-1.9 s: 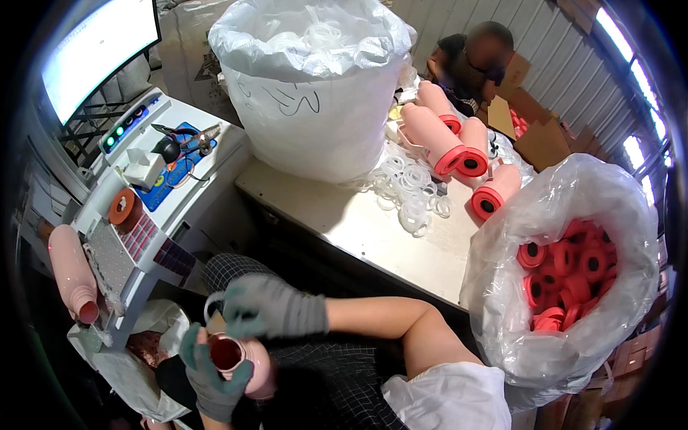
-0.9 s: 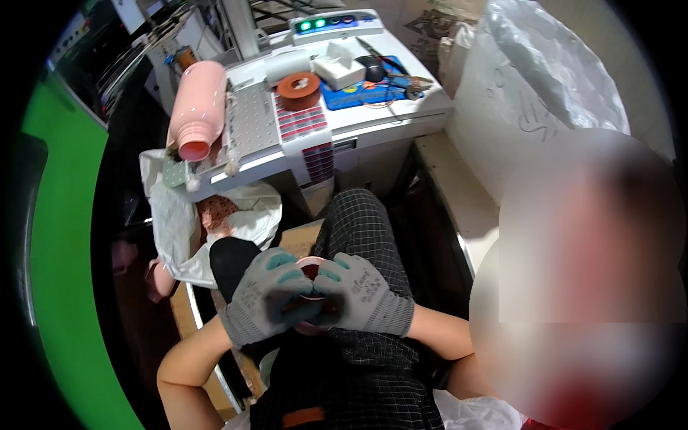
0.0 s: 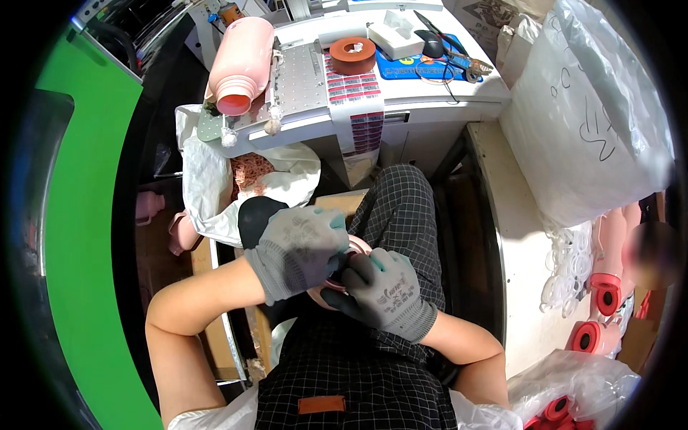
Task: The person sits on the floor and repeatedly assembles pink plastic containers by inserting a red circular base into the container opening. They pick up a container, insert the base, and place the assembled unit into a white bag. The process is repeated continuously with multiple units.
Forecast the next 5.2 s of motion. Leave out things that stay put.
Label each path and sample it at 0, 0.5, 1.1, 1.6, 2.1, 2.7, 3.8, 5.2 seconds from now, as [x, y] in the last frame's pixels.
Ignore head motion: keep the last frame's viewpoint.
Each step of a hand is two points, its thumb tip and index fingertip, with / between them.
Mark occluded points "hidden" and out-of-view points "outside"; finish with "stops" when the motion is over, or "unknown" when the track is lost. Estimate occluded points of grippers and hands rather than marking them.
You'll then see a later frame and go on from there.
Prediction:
pink plastic container with handle: [340, 271] [382, 284] [457, 220] [454, 224] [440, 235] [431, 235] [399, 104] [247, 58]
pink plastic container with handle: [240, 63] [240, 63] [240, 63] [240, 63] [240, 63] [240, 63] [233, 65] [309, 286]
strip of red labels: [359, 110] [359, 110] [363, 117] [367, 129] [361, 110] stops
small red and grey sticker: hidden hidden hidden hidden [393, 212] [397, 210] [366, 56] hidden
left hand: [335, 260]/[338, 248] [401, 336]/[401, 298] [357, 168]/[346, 162] [354, 207]/[350, 200] [380, 214]/[382, 210] [389, 209]/[387, 201] [243, 121]/[242, 111] [275, 273]/[272, 219]
right hand: [333, 294]/[351, 283] [441, 302]/[447, 280] [470, 286]/[507, 255] [451, 290]/[500, 260] [430, 300]/[481, 270] [420, 301]/[471, 276] [420, 191]/[477, 142] [354, 210]/[373, 167]

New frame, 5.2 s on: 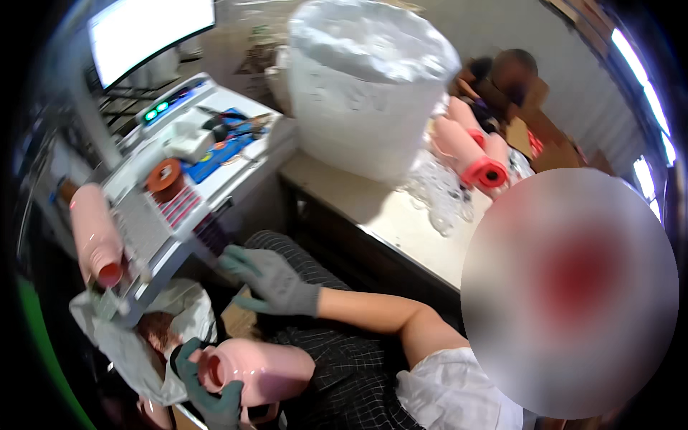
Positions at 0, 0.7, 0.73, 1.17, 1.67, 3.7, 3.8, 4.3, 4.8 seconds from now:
pink plastic container with handle: [258, 372] [275, 353] [273, 353] [268, 356] [245, 322] [459, 131] [436, 123] stops
red circular base: hidden hidden hidden [497, 211] [334, 275] [465, 166] [424, 133] stops
left hand: [233, 386]/[195, 349] [235, 334]/[227, 317] [235, 336]/[227, 316] [230, 337]/[208, 303] [206, 363]/[196, 354] [289, 345]/[259, 320] [276, 338]/[242, 317] [164, 412]/[159, 427] [178, 416]/[176, 421]
right hand: [240, 299]/[225, 258] [523, 291]/[527, 291] [524, 291]/[529, 291] [488, 230]/[497, 217] [334, 295]/[334, 270] [474, 172]/[471, 172] [469, 164]/[458, 158] [318, 243]/[311, 243] [319, 249]/[315, 243]

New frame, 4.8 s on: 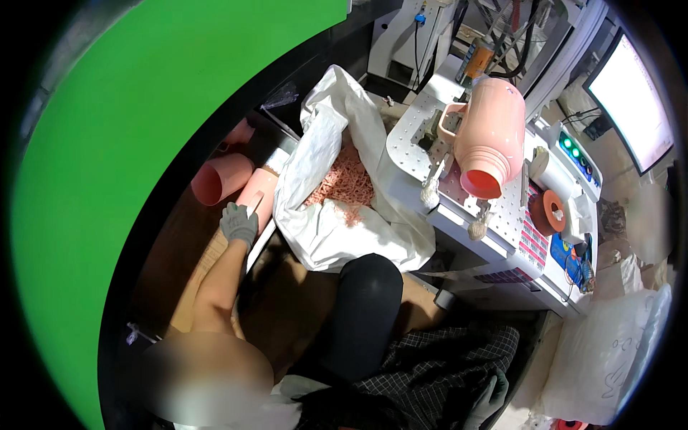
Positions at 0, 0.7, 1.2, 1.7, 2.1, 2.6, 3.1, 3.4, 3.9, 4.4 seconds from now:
pink plastic container with handle: [222, 178] [404, 361] [397, 335] [400, 377] [374, 379] [362, 341] [387, 352] [387, 350] [389, 344] [391, 343]
pink plastic container with handle: [257, 197] [240, 236] stops
translucent white ring: hidden hidden hidden hidden hidden hidden [501, 388] [466, 406] hidden hidden
left hand: [252, 216]/[243, 211] [410, 419]/[448, 369] [429, 415]/[467, 398] [433, 426]/[461, 403] outside/[426, 421] [430, 411]/[472, 392] [445, 414]/[496, 398] [430, 411]/[442, 402] [418, 412]/[436, 399] [447, 389]/[464, 383]
right hand: [495, 379]/[496, 371] [459, 376]/[421, 366] [426, 420]/[438, 411] [455, 420]/[456, 417] [452, 311]/[494, 283] [514, 421]/[520, 420] [512, 394]/[513, 383] [477, 403]/[497, 382] [421, 422]/[440, 407] [423, 408]/[436, 404]

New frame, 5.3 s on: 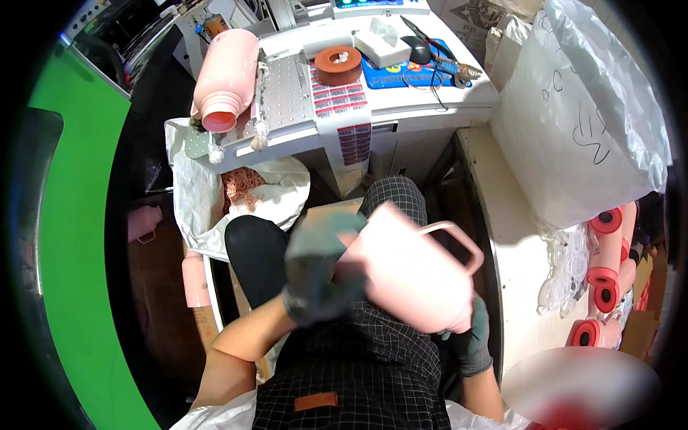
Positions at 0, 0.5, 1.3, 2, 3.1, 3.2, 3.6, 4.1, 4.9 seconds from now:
pink plastic container with handle: [411, 269] [437, 240] [429, 240] [417, 244] [368, 262] [361, 264] [360, 265] [387, 283] [413, 290]
left hand: [359, 266]/[353, 234] [333, 159]/[314, 134] [339, 137]/[334, 127] [369, 218]/[375, 217] [319, 211]/[326, 195] [310, 221]/[315, 209] [349, 221]/[353, 202] [390, 261]/[385, 211] [371, 287]/[377, 262]
right hand: [477, 296]/[456, 283] [437, 308]/[486, 273] [427, 310]/[477, 273] [409, 313]/[461, 280] [394, 322]/[375, 321] [387, 334]/[376, 323] [350, 318]/[372, 249] [368, 344]/[386, 276] [436, 295]/[463, 248]

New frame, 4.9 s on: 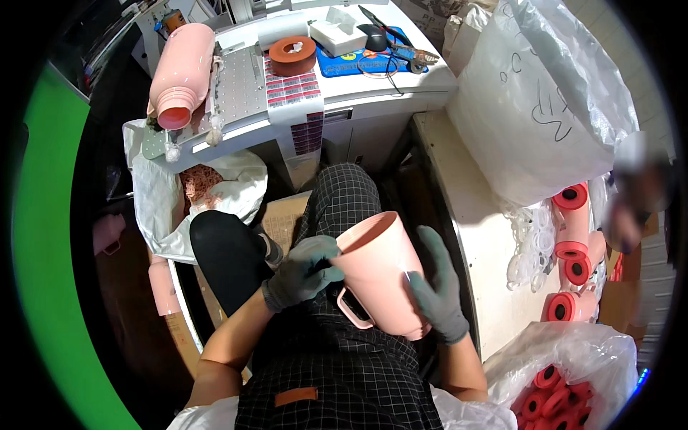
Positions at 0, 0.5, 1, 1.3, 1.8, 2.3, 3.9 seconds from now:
pink plastic container with handle: [182, 73] [182, 73] [179, 70] [159, 267] [222, 308] [237, 308] [296, 277]
pink plastic container with handle: [383, 274] [361, 250] [404, 127] [269, 61] [179, 69] stops
small red and grey sticker: hidden hidden [398, 77] [211, 48] hidden hidden hidden
left hand: [339, 274]/[344, 249] [311, 242]/[315, 232] [179, 132]/[180, 121] [212, 311]/[200, 304] [239, 292]/[224, 283] [257, 290]/[238, 281] [282, 229]/[291, 193]
right hand: [406, 279]/[429, 232] [392, 308]/[425, 251] [462, 214]/[451, 188] [292, 131]/[344, 65] [178, 127]/[178, 78] [180, 127]/[177, 74] [505, 429]/[513, 425]

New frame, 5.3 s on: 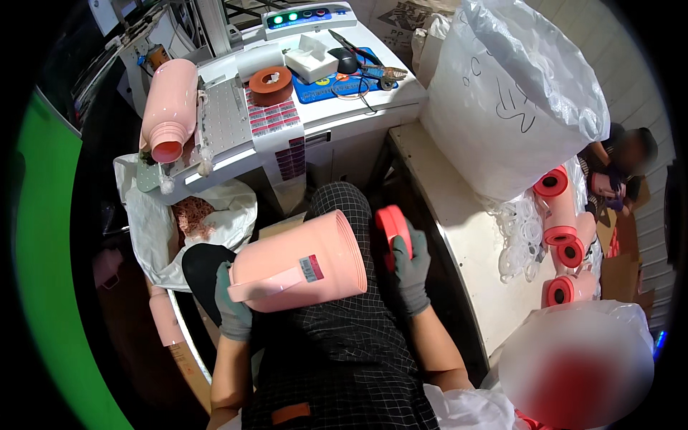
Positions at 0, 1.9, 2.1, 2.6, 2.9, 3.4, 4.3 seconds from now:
pink plastic container with handle: [299, 264] [571, 243] hidden hidden hidden hidden hidden
pink plastic container with handle: [167, 317] [167, 317] [167, 317] [167, 317] [172, 319] [137, 352] [163, 356]
red circular base: [393, 233] [514, 264] hidden hidden hidden hidden hidden
left hand: [235, 276]/[232, 260] [295, 278]/[286, 247] [287, 282]/[282, 259] [185, 285]/[171, 284] [166, 324]/[173, 328] [119, 299]/[120, 302] [159, 328]/[144, 330]
right hand: [388, 245]/[399, 223] [522, 239]/[513, 228] [565, 241]/[564, 236] [399, 218]/[389, 210] [335, 234]/[330, 224] [323, 249]/[322, 241] [319, 255]/[318, 242]

